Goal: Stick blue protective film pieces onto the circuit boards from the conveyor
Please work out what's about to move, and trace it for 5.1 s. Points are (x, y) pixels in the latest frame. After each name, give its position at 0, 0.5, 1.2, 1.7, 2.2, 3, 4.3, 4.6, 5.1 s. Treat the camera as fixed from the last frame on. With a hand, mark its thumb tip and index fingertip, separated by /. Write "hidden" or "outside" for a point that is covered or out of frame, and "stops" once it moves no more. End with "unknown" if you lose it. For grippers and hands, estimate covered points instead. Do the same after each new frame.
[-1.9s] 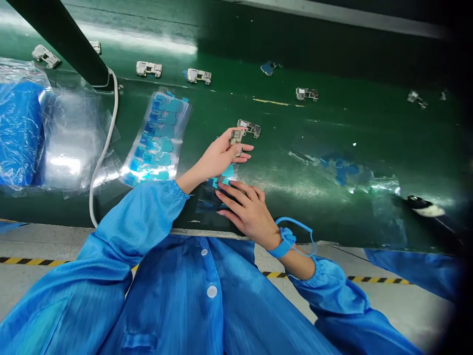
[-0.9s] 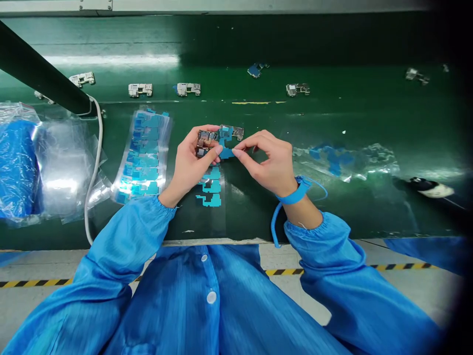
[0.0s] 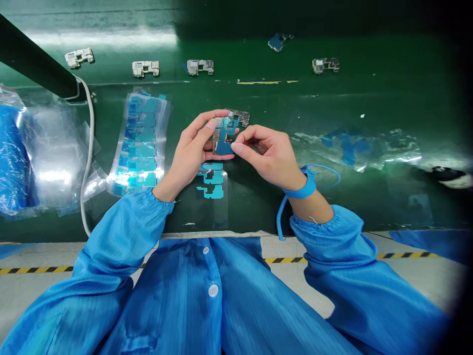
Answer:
left hand: (220, 117)/(228, 115) (217, 115)/(233, 117) (218, 118)/(234, 117) (219, 116)/(234, 117) (219, 117)/(234, 118) (221, 119)/(234, 119) (224, 130)/(233, 119) (227, 142)/(233, 117) (235, 138)/(233, 117)

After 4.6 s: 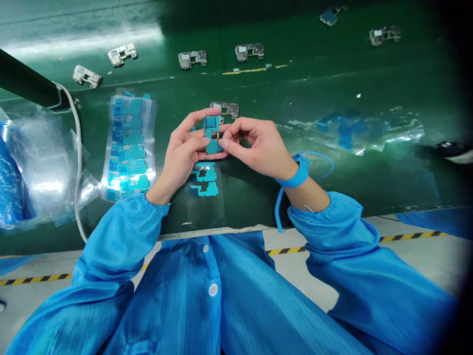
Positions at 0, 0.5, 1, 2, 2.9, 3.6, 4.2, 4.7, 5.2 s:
small circuit board: (213, 135) (212, 135) (212, 136) (208, 126) hidden outside stops
small circuit board: (122, 54) (122, 54) (122, 54) (122, 54) (157, 51) (141, 67) (185, 124) (192, 127) (179, 120)
blue protective film piece: (213, 135) (212, 135) (212, 136) (208, 126) hidden outside stops
blue protective film piece: (206, 188) (206, 188) (206, 188) (206, 188) (206, 188) (206, 188) (206, 188) (200, 180) (204, 154)
left hand: (213, 137)/(219, 111) (220, 132)/(219, 111) (219, 131)/(219, 111) (217, 129)/(211, 107) (167, 107)/(165, 93) (174, 99)/(168, 67) (193, 116)/(190, 96) (206, 125)/(205, 106) (199, 116)/(204, 103)
right hand: (214, 147)/(228, 146) (214, 147)/(228, 146) (214, 147)/(228, 147) (224, 132)/(223, 141) (174, 55)/(172, 45) (156, 74)/(175, 61) (211, 191)/(201, 176) (209, 182)/(204, 170) (215, 153)/(203, 156)

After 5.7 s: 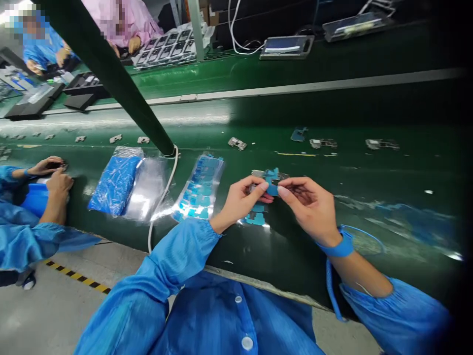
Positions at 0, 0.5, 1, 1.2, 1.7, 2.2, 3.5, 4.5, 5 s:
small circuit board: (259, 181) (259, 184) (267, 186) (262, 184) (269, 189) (268, 191) stops
blue protective film piece: (271, 181) (272, 183) (280, 185) (282, 183) (267, 190) stops
left hand: (272, 186)/(266, 188) (272, 187)/(266, 191) (268, 183)/(267, 176) (267, 182)/(262, 169) (264, 179)/(268, 176) (263, 178)/(269, 177) (265, 179)/(274, 177) stops
right hand: (276, 190)/(280, 187) (281, 191)/(282, 192) (285, 189)/(288, 194) (284, 187)/(288, 192) (270, 196)/(275, 202) stops

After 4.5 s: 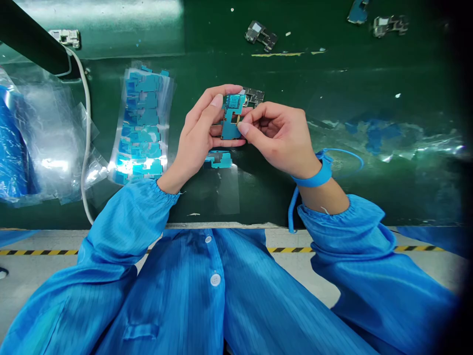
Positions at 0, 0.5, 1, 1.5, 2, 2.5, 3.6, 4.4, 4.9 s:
left hand: (229, 95)/(243, 92) (232, 94)/(244, 88) (232, 95)/(244, 82) (231, 95)/(244, 90) (233, 95)/(245, 86) (232, 94)/(245, 83) (232, 120)/(241, 89) (231, 131)/(241, 84) (231, 129)/(241, 87)

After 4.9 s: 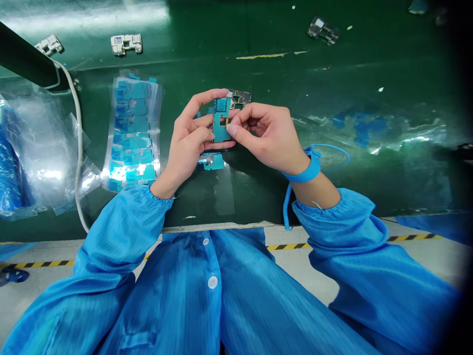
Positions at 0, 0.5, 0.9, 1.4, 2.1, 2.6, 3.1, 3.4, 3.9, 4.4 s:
small circuit board: (221, 119) (221, 119) (221, 119) (220, 120) (220, 121) (213, 108) (212, 122) (208, 122) (244, 70) (287, 9)
small circuit board: (126, 43) (126, 43) (126, 43) (126, 43) (126, 43) (126, 43) (126, 43) (126, 43) (181, 41) (159, 62)
blue protective film piece: (221, 119) (221, 119) (221, 119) (220, 120) (220, 121) (213, 108) (212, 122) (208, 122) (244, 70) (287, 9)
left hand: (219, 131)/(226, 91) (216, 115)/(226, 93) (215, 116)/(225, 93) (216, 116)/(227, 92) (224, 119)/(225, 94) (227, 122)/(214, 78) (224, 110)/(213, 98) (222, 104)/(211, 93) (179, 94)/(179, 80) (179, 76)/(185, 52)
right hand: (220, 130)/(234, 132) (220, 131)/(234, 133) (220, 130)/(234, 134) (220, 130)/(234, 133) (220, 132)/(234, 134) (249, 100)/(242, 112) (219, 135)/(222, 134) (220, 125)/(222, 129) (185, 48)/(186, 35) (174, 58)/(187, 66)

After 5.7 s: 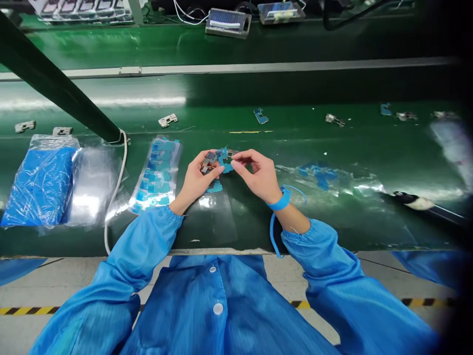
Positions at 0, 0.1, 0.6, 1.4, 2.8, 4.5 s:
small circuit board: (209, 162) (211, 161) (212, 162) (224, 169) (225, 171) hidden
blue protective film piece: (225, 161) (225, 161) (234, 160) (225, 170) stops
left hand: (228, 166)/(219, 155) (229, 166)/(220, 155) (214, 154)/(216, 150) (219, 157)/(227, 156) (219, 157)/(228, 156) unknown
right hand: (230, 164)/(232, 163) (232, 167)/(234, 168) (237, 165)/(241, 169) (228, 177)/(233, 180) (226, 179)/(235, 182) (226, 181)/(233, 181)

